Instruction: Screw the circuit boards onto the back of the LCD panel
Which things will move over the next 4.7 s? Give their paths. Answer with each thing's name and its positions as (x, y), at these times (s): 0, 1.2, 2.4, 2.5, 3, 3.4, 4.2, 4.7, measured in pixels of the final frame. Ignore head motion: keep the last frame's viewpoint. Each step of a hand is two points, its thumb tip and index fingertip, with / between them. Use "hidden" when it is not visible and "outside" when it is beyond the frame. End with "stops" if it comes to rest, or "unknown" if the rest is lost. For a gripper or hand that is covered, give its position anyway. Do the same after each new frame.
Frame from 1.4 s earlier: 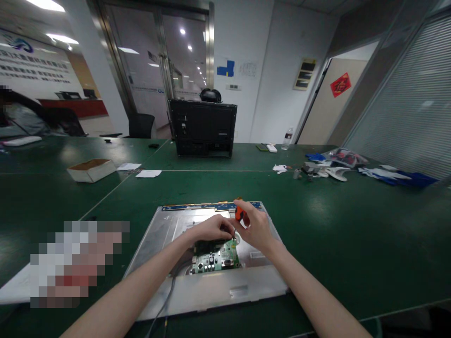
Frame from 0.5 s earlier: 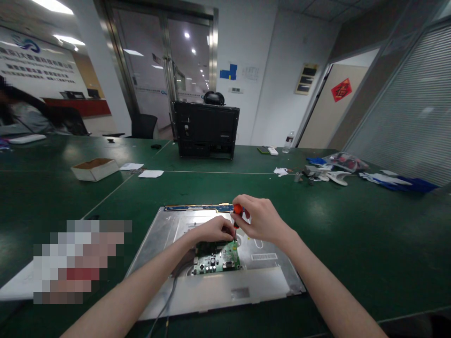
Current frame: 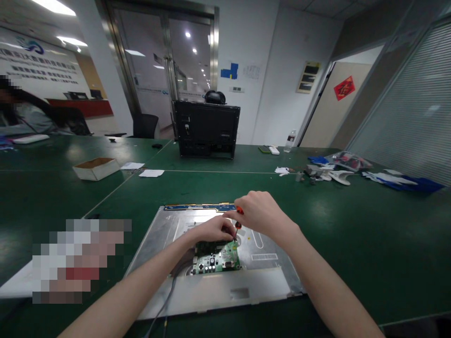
right hand: (226, 211)/(243, 214) (236, 218)/(241, 216) (236, 217)/(238, 209) (232, 212)/(242, 208) (236, 222)/(235, 215) (239, 220)/(236, 213) (233, 217)/(237, 210) (233, 220)/(235, 208)

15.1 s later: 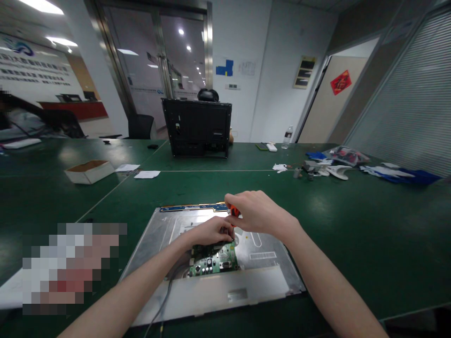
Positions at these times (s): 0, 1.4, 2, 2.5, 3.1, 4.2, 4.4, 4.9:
orange-handled screwdriver: (234, 214) (235, 214) (235, 213) (235, 213) (236, 214) (238, 211) (241, 208) (243, 206)
left hand: (232, 241)/(234, 241) (233, 242)/(234, 241) (231, 240)/(232, 241) (230, 240)/(232, 240) (229, 238)/(232, 239) (232, 238)/(232, 237) (219, 224)/(223, 222) (191, 226)/(192, 223)
right hand: (229, 218)/(233, 210) (232, 216)/(232, 211) (229, 216)/(234, 208) (232, 215)/(233, 209) (233, 214)/(233, 209) (233, 212)/(237, 205) (237, 209)/(240, 203) (238, 208)/(242, 201)

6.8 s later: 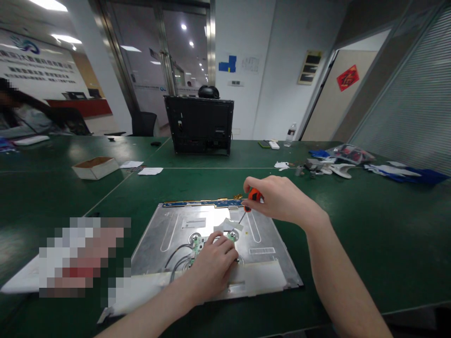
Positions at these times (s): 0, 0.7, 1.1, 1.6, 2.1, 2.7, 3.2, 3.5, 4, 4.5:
orange-handled screwdriver: (252, 200) (254, 231) (252, 227) (250, 233) (248, 237) (246, 241) (244, 245) (245, 245) (245, 243) (245, 241)
right hand: (247, 202)/(249, 193) (254, 236)/(248, 227) (252, 232)/(246, 223) (251, 237)/(249, 231) (250, 240)/(245, 234) (250, 241)/(247, 240) (252, 242)/(244, 241) (251, 243)/(243, 242) (248, 242)/(244, 238) (241, 242)/(241, 234)

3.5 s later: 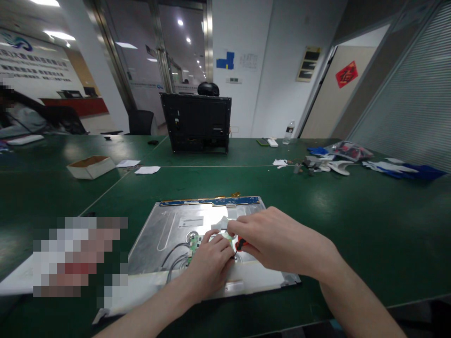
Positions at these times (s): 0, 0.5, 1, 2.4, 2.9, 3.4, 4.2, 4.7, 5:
right hand: (246, 241)/(239, 241) (243, 241)/(239, 236) (236, 241)/(237, 233) (241, 243)/(228, 244) (242, 242)/(236, 244) (232, 241)/(241, 238) (242, 245)/(235, 240) (241, 245)/(232, 241) (235, 246)/(233, 241)

